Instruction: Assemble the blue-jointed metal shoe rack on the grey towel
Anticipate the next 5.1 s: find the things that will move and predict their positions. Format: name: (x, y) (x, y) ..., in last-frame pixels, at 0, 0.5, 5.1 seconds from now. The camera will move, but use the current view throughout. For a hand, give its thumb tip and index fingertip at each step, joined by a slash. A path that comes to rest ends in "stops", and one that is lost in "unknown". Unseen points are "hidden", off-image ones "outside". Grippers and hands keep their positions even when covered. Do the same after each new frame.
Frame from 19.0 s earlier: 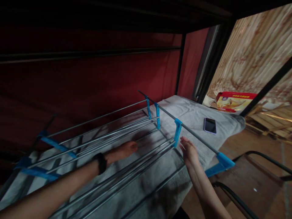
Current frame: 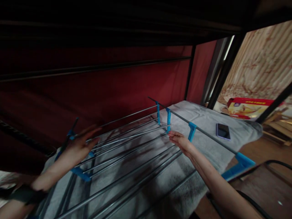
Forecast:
metal shoe rack with blue joints: (137, 152) (140, 144) (140, 139)
left hand: (99, 137)/(102, 129) (147, 132)/(149, 126) (168, 115)/(167, 115)
right hand: (171, 139)/(169, 133) (167, 130)/(170, 127) (167, 118)/(164, 112)

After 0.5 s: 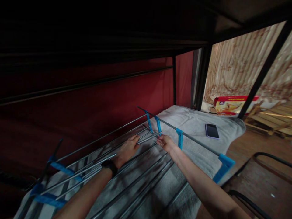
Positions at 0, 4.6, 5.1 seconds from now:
metal shoe rack with blue joints: (132, 159) (131, 154) (126, 164)
left hand: (138, 145)/(140, 138) (158, 124)/(157, 124) (148, 128)/(149, 128)
right hand: (159, 139)/(161, 136) (157, 127)/(153, 122) (159, 132)/(155, 124)

